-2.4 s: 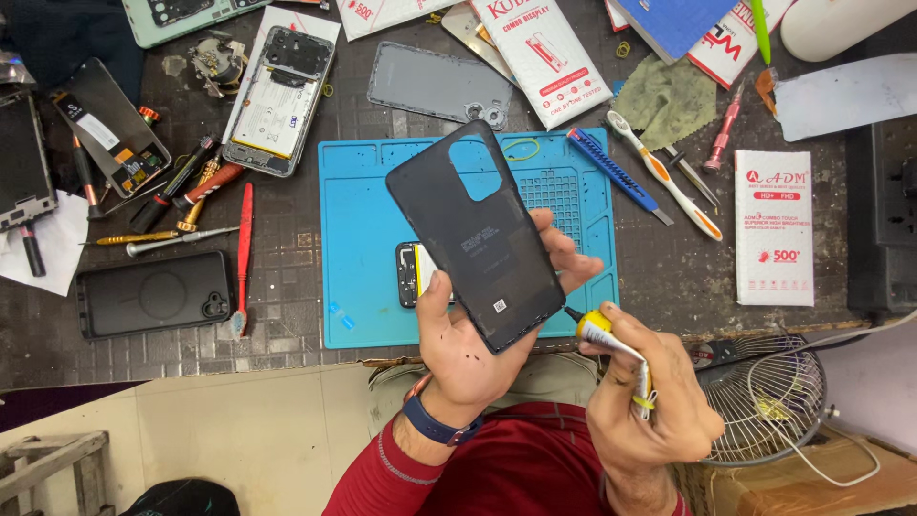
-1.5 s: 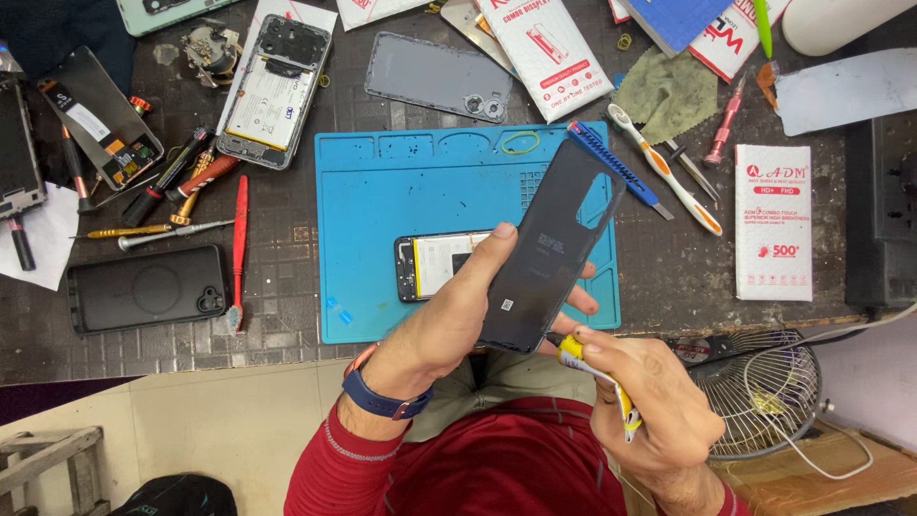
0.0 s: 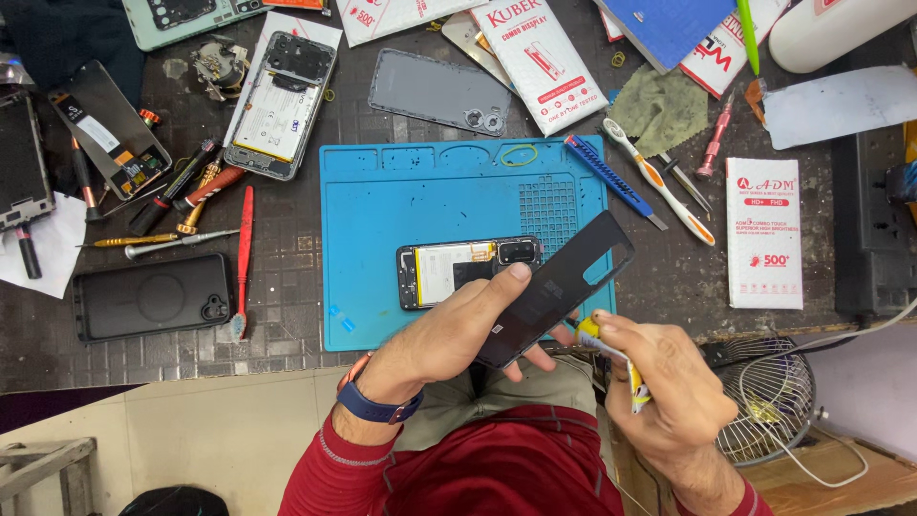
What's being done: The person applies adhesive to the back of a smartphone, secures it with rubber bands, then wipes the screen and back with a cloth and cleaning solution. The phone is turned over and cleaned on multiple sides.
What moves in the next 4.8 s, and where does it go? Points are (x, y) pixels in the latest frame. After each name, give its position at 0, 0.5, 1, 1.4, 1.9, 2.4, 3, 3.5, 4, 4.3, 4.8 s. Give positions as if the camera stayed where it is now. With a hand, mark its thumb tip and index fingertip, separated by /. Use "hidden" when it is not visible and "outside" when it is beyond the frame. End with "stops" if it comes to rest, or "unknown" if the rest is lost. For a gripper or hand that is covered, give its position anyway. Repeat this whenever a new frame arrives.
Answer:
black phone back cover: (553, 291) (552, 291) (553, 294) (554, 297) (549, 304) (538, 305) (458, 255) (456, 248) stops
yellow and silver glue tube: (612, 353) (638, 321) (662, 309) (652, 319) (736, 318) (653, 224) (611, 260) (636, 298) (604, 294) (604, 321) (583, 313)
left hand: (515, 261)/(568, 309) (517, 264)/(563, 309) (521, 267)/(562, 316) (523, 270)/(565, 319) (516, 270)/(563, 323) (453, 215)/(538, 263) (461, 253)/(496, 198) (409, 235)/(506, 203) (409, 239)/(495, 208) (416, 246)/(497, 212) (420, 247)/(497, 213)
right hand: (625, 343)/(613, 315) (647, 321)/(640, 292) (676, 309)/(666, 274) (667, 316)/(660, 288) (733, 315)/(715, 283) (662, 222)/(633, 201) (648, 274)/(605, 232) (666, 290)/(626, 281) (624, 284)/(596, 281) (622, 321)/(588, 292) (589, 315)/(576, 289)

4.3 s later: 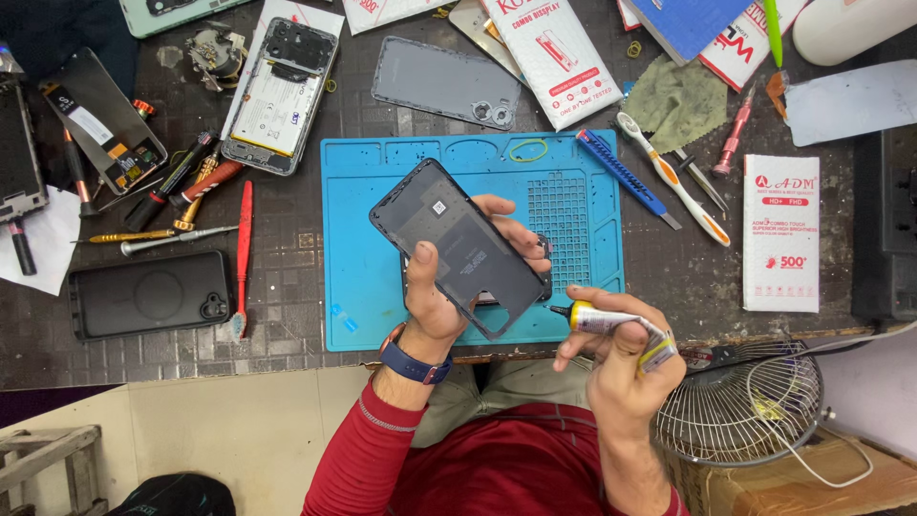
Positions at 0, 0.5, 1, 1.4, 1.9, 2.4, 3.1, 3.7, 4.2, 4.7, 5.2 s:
black phone back cover: (458, 247) (457, 248) (457, 250) (457, 248) (456, 248) (454, 246) (460, 251) (508, 278) (515, 279) (524, 288) (530, 310)
yellow and silver glue tube: (616, 325) (595, 317) (580, 331) (575, 331) (563, 340) (553, 346) (546, 351) (566, 350) (513, 341) (519, 325) (530, 309)
left hand: (421, 246)/(506, 208) (426, 246)/(506, 208) (428, 246)/(503, 213) (433, 249)/(502, 214) (437, 250)/(498, 216) (441, 252)/(495, 217) (455, 256)/(501, 218) (434, 214)/(564, 269) (464, 211)/(554, 246) (474, 224)/(550, 245) (480, 240)/(542, 271)
right hand: (636, 327)/(599, 294) (602, 320)/(587, 291) (590, 331)/(576, 303) (586, 336)/(570, 307) (571, 339)/(554, 318) (562, 347)/(545, 322) (552, 341)/(534, 321) (565, 356)/(547, 327) (501, 330)/(494, 321) (507, 315)/(504, 305) (524, 295)/(514, 286)

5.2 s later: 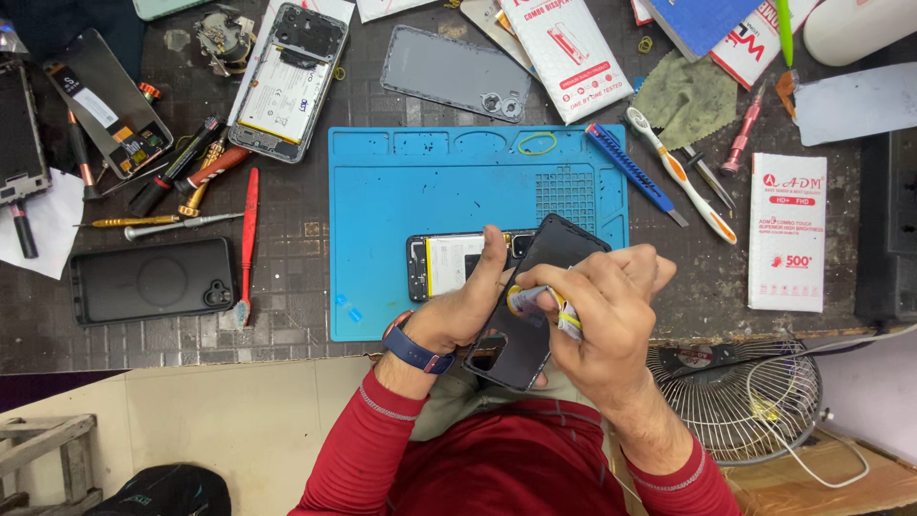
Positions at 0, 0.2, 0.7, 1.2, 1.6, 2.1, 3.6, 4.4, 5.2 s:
black phone back cover: (536, 304) (534, 307) (529, 312) (528, 316) (528, 318) (529, 319) (531, 302) (526, 298) (399, 396)
yellow and silver glue tube: (540, 301) (541, 296) (565, 276) (586, 249) (586, 247) (604, 241) (613, 310) (716, 285) (678, 228)
left hand: (488, 231)/(548, 266) (484, 231)/(554, 275) (487, 236)/(564, 288) (490, 246)/(549, 273) (478, 238)/(575, 332) (483, 243)/(577, 333) (478, 249)/(579, 293) (462, 253)/(574, 301) outside/(417, 399)
right hand: (533, 287)/(525, 278) (549, 294)/(531, 275) (575, 267)/(557, 252) (586, 234)/(576, 230) (594, 222)/(578, 225) (614, 217)/(600, 220) (629, 302)/(610, 290) (741, 268)/(731, 253) (686, 319)/(583, 262)

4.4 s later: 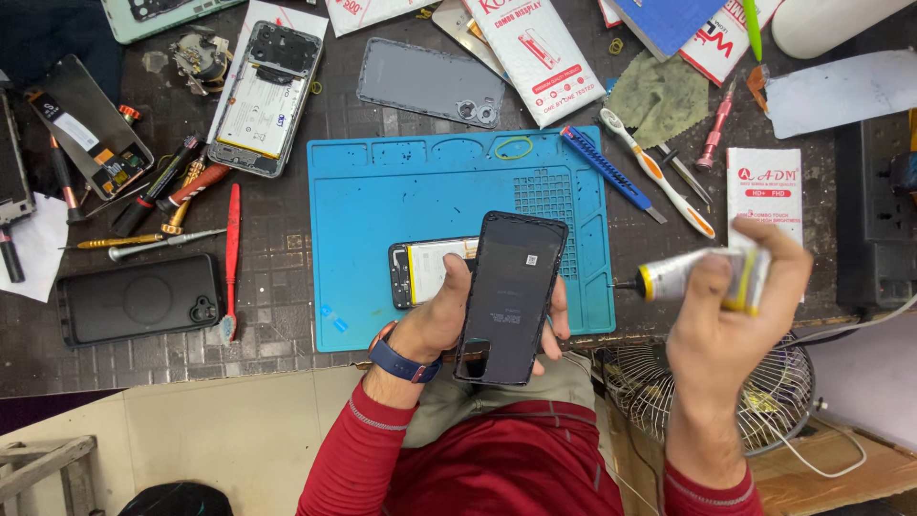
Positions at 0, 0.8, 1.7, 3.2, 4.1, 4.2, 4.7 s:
black phone back cover: (510, 298) (381, 400) (469, 270) (470, 264) (530, 256) (541, 252) hidden
yellow and silver glue tube: (695, 275) (654, 221) stops
black smartphone: (433, 271) (433, 271) (433, 271) (471, 268) (530, 260) (541, 257) (480, 266)
left hand: (443, 257)/(559, 298) outside/(398, 402) (376, 390)/(330, 215) (443, 316)/(437, 226) (475, 268)/(485, 247) (429, 241)/(446, 215) (503, 288)/(497, 221)
right hand: (717, 257)/(708, 243) (660, 310)/(563, 260) (519, 312)/(506, 226) (511, 300)/(496, 221) (523, 277)/(533, 246) (543, 269)/(552, 240) (486, 318)/(498, 265)

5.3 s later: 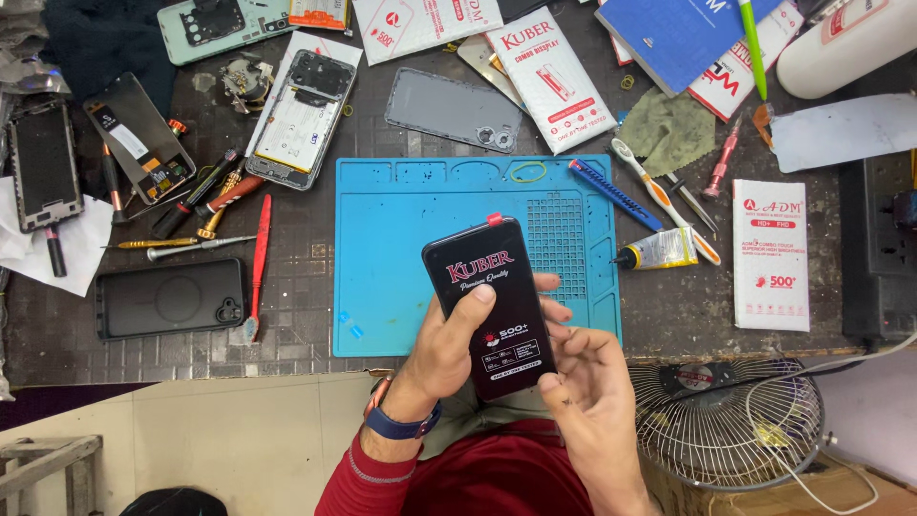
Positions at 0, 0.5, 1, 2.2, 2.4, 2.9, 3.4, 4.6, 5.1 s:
black smartphone: (490, 308) (500, 311) (458, 283) (498, 314) (514, 329) (516, 334) (478, 290) (579, 417) (590, 420)
yellow rubber band: (527, 172) (527, 172) (527, 172) hidden hidden (584, 276) (497, 317) hidden (678, 437)
left hand: (486, 285)/(540, 275) (505, 291)/(532, 248) (464, 268)/(495, 249) (508, 301)/(541, 284) (520, 328)/(552, 302) (525, 320)/(543, 308) (465, 265)/(507, 257) (591, 448)/(619, 417) (592, 456)/(642, 472)
right hand: (542, 376)/(561, 342) (528, 372)/(546, 335) (523, 325)/(534, 308) (535, 264)/(530, 268) (561, 272)/(534, 278) (615, 281)/(603, 217) (560, 383)/(566, 412) (576, 427)/(585, 424) outside/(871, 368)

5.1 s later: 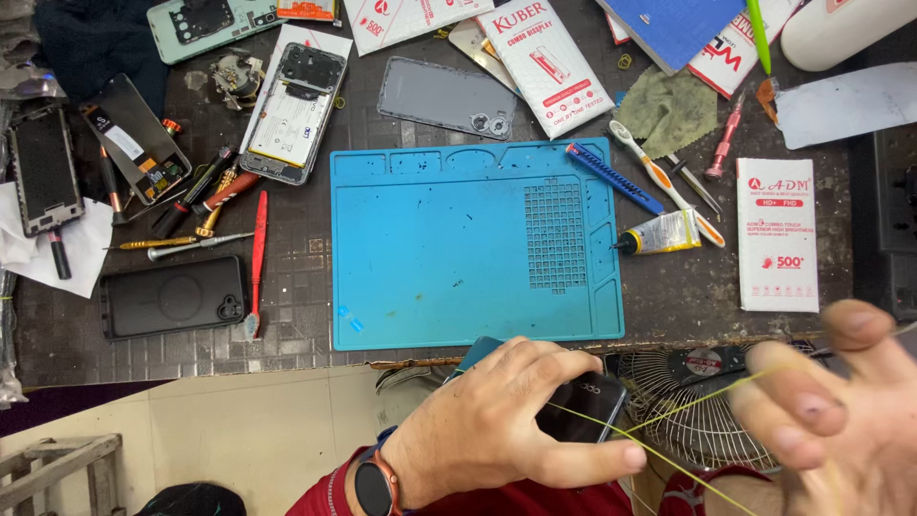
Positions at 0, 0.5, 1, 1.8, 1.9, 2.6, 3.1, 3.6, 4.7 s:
black smartphone: (576, 409) (567, 445) (498, 390) (524, 383) (527, 385) (531, 380) (468, 287) (470, 279) (528, 370)
yellow rubber band: (666, 423) (599, 446) (517, 389) (528, 383) (531, 384) (531, 380) (468, 287) (470, 282) (525, 370)
left hand: (581, 444)/(627, 458) (582, 465)/(556, 415) (462, 327)/(520, 341) (437, 298)/(532, 298) (440, 296)/(517, 295) (427, 315)/(497, 306) (405, 247)/(456, 215) (385, 248)/(447, 207) (471, 285)/(583, 341)
right hand: outside/(862, 346) (744, 409)/(666, 323) (663, 410)/(612, 373) (590, 384)/(571, 386) (589, 386)/(561, 375) (609, 391)/(539, 366) (537, 372)/(586, 341) (519, 363)/(552, 342) (566, 271)/(565, 304)

